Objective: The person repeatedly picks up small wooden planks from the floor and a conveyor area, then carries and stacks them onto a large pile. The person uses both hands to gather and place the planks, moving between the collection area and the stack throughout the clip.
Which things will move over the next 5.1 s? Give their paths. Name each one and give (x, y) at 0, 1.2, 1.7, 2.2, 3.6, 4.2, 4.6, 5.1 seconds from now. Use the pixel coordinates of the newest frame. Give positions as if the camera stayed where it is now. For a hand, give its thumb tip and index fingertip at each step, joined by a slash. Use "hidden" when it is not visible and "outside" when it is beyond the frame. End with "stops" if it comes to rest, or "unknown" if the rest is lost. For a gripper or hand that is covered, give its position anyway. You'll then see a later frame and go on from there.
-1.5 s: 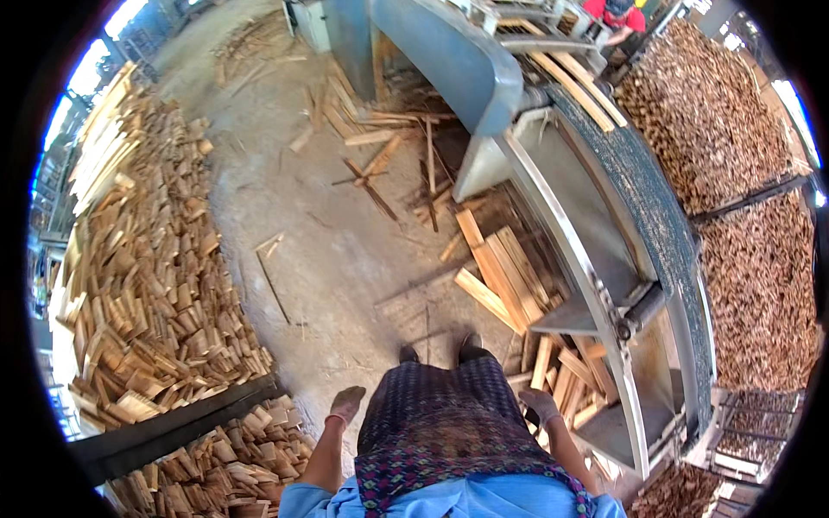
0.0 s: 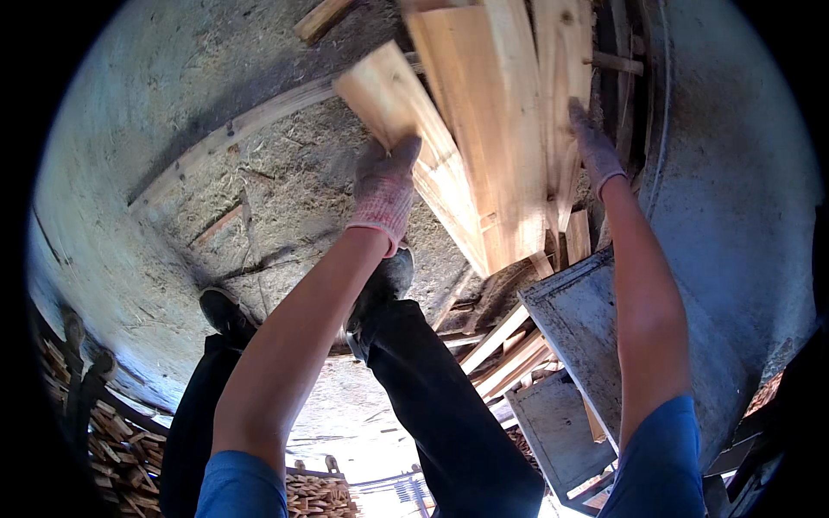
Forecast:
bundle of wooden planks: (486, 129) (243, 276) (264, 468) (240, 475) hidden hidden hidden hidden
left hand: (418, 132)/(404, 127) (258, 280)/(254, 240) (244, 434)/(288, 416) (297, 498)/(307, 454) unknown
right hand: (567, 107)/(575, 122) (232, 258)/(303, 253) (289, 414)/(303, 403) (284, 471)/(314, 439) unknown

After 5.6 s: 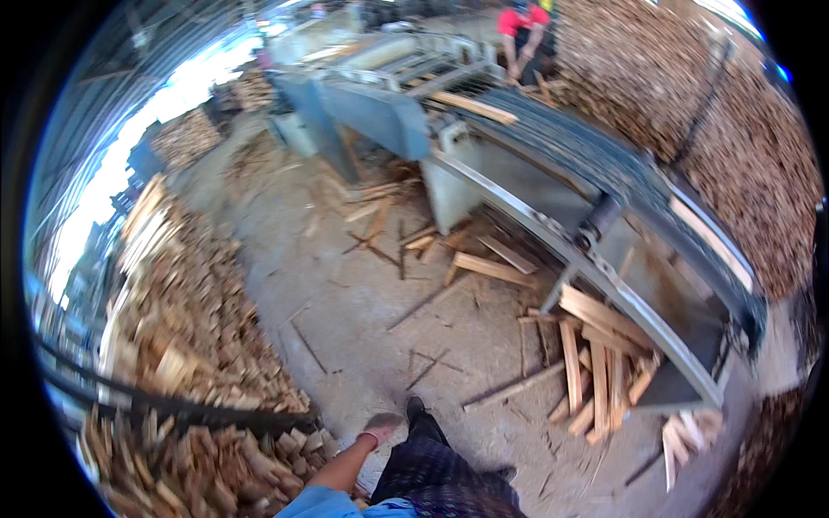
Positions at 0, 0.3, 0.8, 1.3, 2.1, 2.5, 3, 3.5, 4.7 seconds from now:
bundle of wooden planks: (596, 378) (596, 378) (596, 378) (596, 378) (596, 378) (605, 392) (605, 398) (601, 434) (555, 468)
left hand: (398, 424)/(399, 421) (455, 456)/(453, 451) (480, 447)/(473, 450) (498, 500)/(495, 502) (584, 409)/(567, 403) (596, 396)/(585, 398) (606, 402)/(590, 390) (614, 450)/(597, 454) (576, 485)/(547, 489)
right hand: (559, 503)/(555, 503) (610, 473)/(604, 475) outside (645, 479)/(652, 472) (626, 385)/(637, 382) (608, 398)/(616, 405) (613, 392)/(609, 396) (612, 440)/(612, 451) (580, 476)/(574, 466)

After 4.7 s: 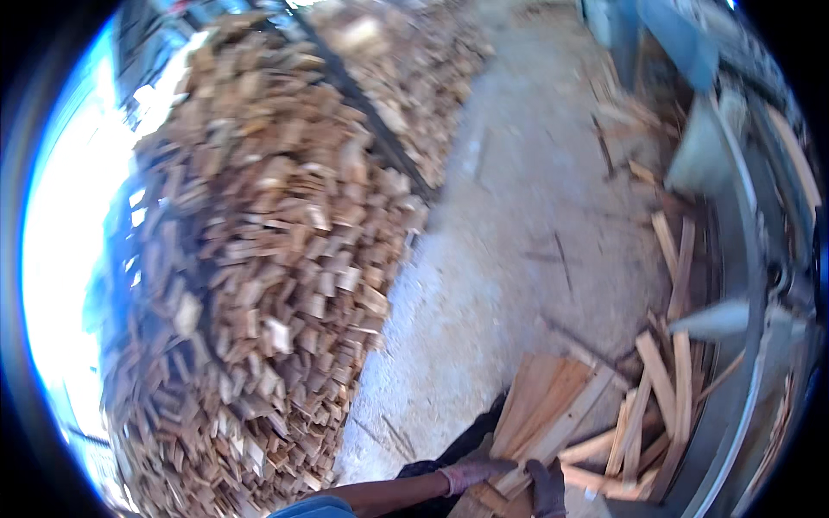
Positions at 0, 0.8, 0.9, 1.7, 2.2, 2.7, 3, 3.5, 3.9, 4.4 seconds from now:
bundle of wooden planks: (541, 421) (193, 237) (156, 222) (127, 132) hidden hidden hidden hidden hidden hidden
bundle of wooden planks: (652, 395) (652, 395) (652, 395) (652, 395) (652, 395) (652, 395) (652, 395) (652, 395) (640, 417) (645, 409)
left hand: (522, 461)/(503, 432) (308, 443)/(317, 327) (256, 416)/(271, 300) (171, 197)/(182, 160) (379, 424)/(382, 406) (439, 443)/(440, 432) (520, 493)/(517, 481) (602, 442)/(590, 440) (641, 417)/(626, 412) (635, 418)/(628, 412)
right hand: (536, 460)/(543, 448) (306, 444)/(384, 366) (258, 407)/(324, 314) (139, 129)/(139, 104) (457, 442)/(487, 429) (563, 510)/(592, 504) (613, 492)/(645, 482) (664, 441)/(691, 421) (682, 413)/(702, 397) (641, 432)/(660, 422)

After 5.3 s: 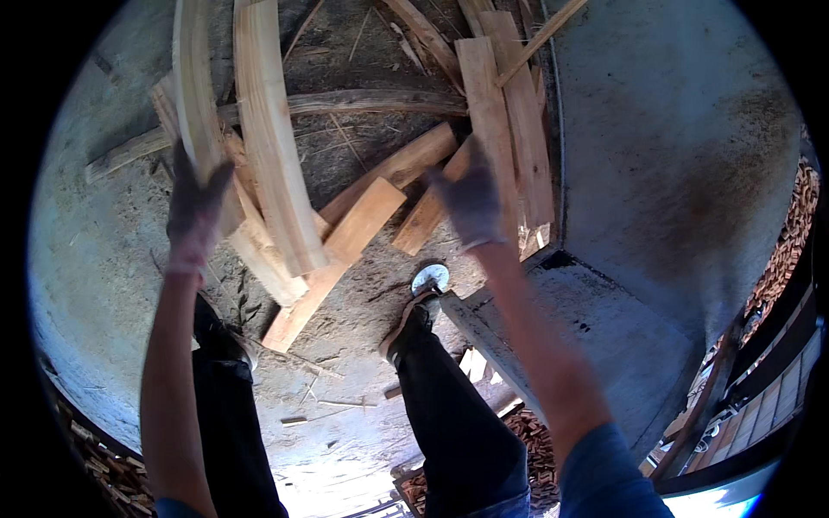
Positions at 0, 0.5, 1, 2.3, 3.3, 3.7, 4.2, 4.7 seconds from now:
bundle of wooden planks: (246, 155) (239, 155) (239, 155) (239, 155) (214, 163) (212, 171) stops
brown wooden plank: (389, 175) (389, 175) (389, 175) (389, 175) (389, 175) (389, 175) (408, 220) (197, 95)
left hand: (228, 169)/(186, 143) (286, 280)/(232, 242) (297, 409)/(255, 378) (297, 274)/(236, 241) (172, 203)/(138, 196) (381, 225)/(371, 180) (400, 245)/(393, 207) (256, 151)/(227, 130)
right hand: (422, 167)/(468, 139) (488, 67)/(504, 73) (231, 182)/(272, 156) (502, 147)/(549, 127) (300, 213)/(372, 151) (451, 144)/(494, 145) (469, 225)/(479, 203) (287, 261)/(347, 152)

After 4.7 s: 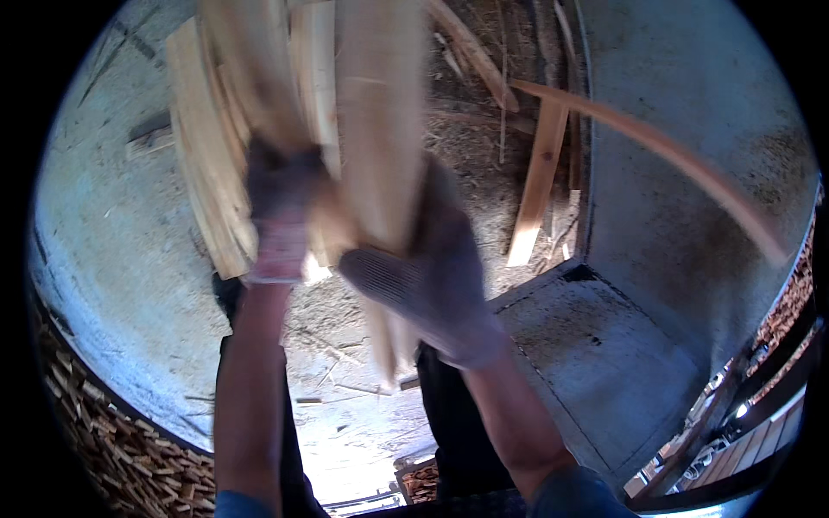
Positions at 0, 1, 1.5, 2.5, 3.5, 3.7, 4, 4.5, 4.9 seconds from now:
bundle of wooden planks: (246, 142) (246, 142) (246, 142) (267, 188) (285, 252) (287, 289) (163, 387) hidden hidden
knotted wooden plank: (539, 175) (527, 178) (457, 164) (307, 158) (315, 243) (332, 286) (339, 347) hidden hidden
left hand: (308, 152)/(280, 129) (371, 260)/(358, 227) (438, 179)/(420, 166) (205, 196)/(224, 186) (231, 282)/(261, 261) (233, 361)/(257, 329) outside/(234, 470) unknown
right hand: (339, 255)/(395, 164) (511, 194)/(526, 194) (470, 185)/(477, 194) (317, 154)/(309, 164) (344, 267)/(330, 262) (377, 350)/(368, 330) outside/(366, 450) unknown

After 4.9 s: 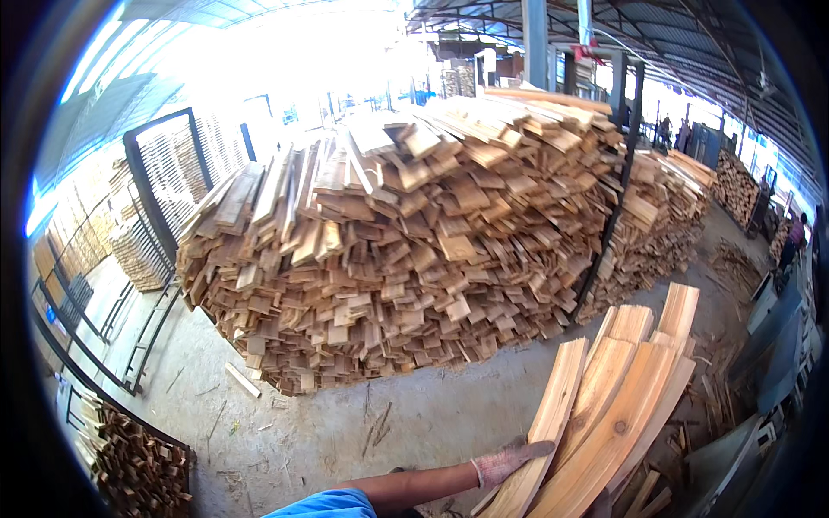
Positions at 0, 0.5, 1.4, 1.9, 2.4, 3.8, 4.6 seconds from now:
bundle of wooden planks: (602, 414) (402, 276) (271, 173) (282, 165) (286, 168) hidden hidden
knotted wooden plank: (609, 443) (413, 260) (265, 169) (272, 162) (279, 162) hidden hidden
left hand: (555, 443)/(551, 447) (341, 242)/(379, 262) (264, 232)/(261, 196) (287, 233)/(279, 209) (295, 244)/(279, 208) (289, 514)/(296, 516) outside
right hand: (599, 488)/(586, 480) (454, 287)/(450, 272) (285, 193)/(308, 175) (281, 216)/(297, 193) (339, 209)/(367, 167) (292, 280)/(298, 266) (214, 389)/(221, 387)

